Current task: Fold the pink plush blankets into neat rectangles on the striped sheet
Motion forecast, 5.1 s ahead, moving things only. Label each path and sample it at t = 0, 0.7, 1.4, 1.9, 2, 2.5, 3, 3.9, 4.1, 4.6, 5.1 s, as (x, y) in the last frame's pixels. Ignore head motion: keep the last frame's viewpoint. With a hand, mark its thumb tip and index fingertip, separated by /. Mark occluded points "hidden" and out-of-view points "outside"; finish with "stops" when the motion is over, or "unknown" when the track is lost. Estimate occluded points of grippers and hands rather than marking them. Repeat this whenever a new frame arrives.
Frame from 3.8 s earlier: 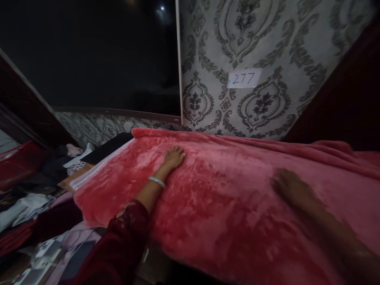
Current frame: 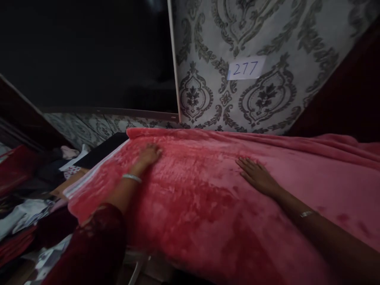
left hand: (163, 151)/(159, 147) (177, 176)/(174, 165) (242, 218)/(237, 196) (233, 209)/(232, 189) (232, 208)/(231, 189) (239, 213)/(237, 193) (238, 196)/(233, 178) (304, 227)/(294, 198) unknown
right hand: (239, 172)/(235, 161) outside outside (348, 221)/(343, 200) outside outside (358, 238)/(350, 217) (359, 237)/(350, 217) (364, 238)/(351, 217) (297, 208)/(288, 188) (274, 208)/(266, 190)

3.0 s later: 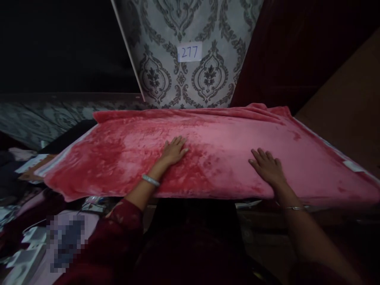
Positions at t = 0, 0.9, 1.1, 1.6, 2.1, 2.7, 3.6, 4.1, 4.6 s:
left hand: (187, 150)/(186, 140) (222, 158)/(221, 144) (259, 249)/(271, 237) (184, 148)/(178, 138) (185, 203)/(194, 189) (125, 171)/(125, 161) (134, 180)/(124, 173) (139, 162)/(138, 152) (105, 163)/(105, 153)
right hand: (250, 159)/(251, 151) (250, 158)/(251, 150) (252, 158)/(251, 151) (221, 149)/(219, 140) (212, 155)/(210, 146) (150, 168)/(147, 156) (173, 154)/(171, 146) stops

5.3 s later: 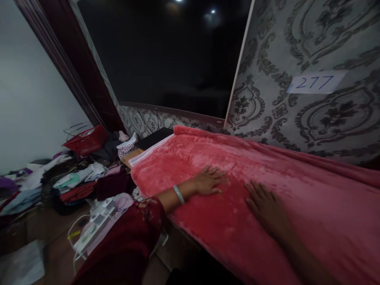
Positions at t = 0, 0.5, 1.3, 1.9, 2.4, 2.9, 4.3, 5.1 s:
left hand: (223, 191)/(229, 178) (164, 150)/(162, 143) (167, 151)/(164, 144) (140, 171)/(135, 163) (179, 191)/(181, 180) (195, 191)/(196, 175) unknown
right hand: (249, 198)/(245, 185) (249, 198)/(245, 184) (248, 197)/(244, 183) (249, 197)/(246, 184) (228, 202)/(224, 185) outside/(206, 250) outside unknown

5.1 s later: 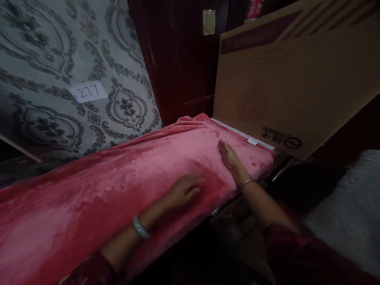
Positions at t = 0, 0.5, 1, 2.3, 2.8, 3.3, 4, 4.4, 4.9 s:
pink plush blanket: (131, 194) (131, 194) (131, 194) (131, 194) (131, 194) (131, 194) (111, 207) (86, 218) (131, 203)
left hand: (198, 190)/(205, 184) (162, 177)/(161, 166) (161, 176)/(161, 166) (66, 239)/(60, 227) (52, 255)/(53, 240) outside outside outside outside
right hand: (226, 141)/(219, 138) (211, 163)/(212, 154) (193, 164)/(190, 154) (199, 162)/(198, 155) unknown

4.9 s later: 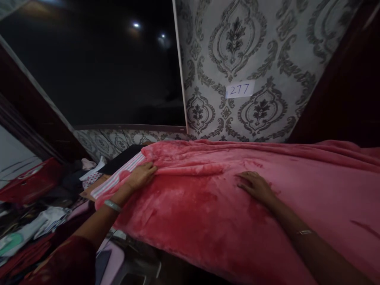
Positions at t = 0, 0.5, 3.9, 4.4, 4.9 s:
pink plush blanket: (243, 198) (256, 206) (258, 243) (263, 244) (269, 211)
left hand: (154, 174)/(156, 174) (146, 165)/(144, 166) (131, 162)/(135, 166) (136, 191)/(137, 183) (161, 231)/(165, 208)
right hand: (238, 183)/(235, 176) (239, 180)/(238, 167) unknown

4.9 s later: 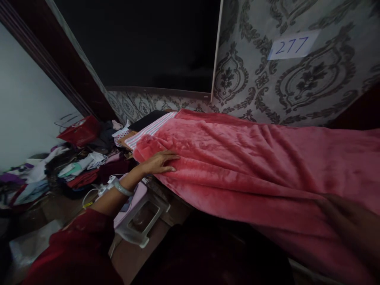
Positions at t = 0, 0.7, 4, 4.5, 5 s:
pink plush blanket: (273, 178) (270, 182) (264, 153) (242, 153) (260, 156)
left hand: (176, 171)/(180, 158) (166, 149)/(166, 151) (240, 127)/(233, 124) unknown

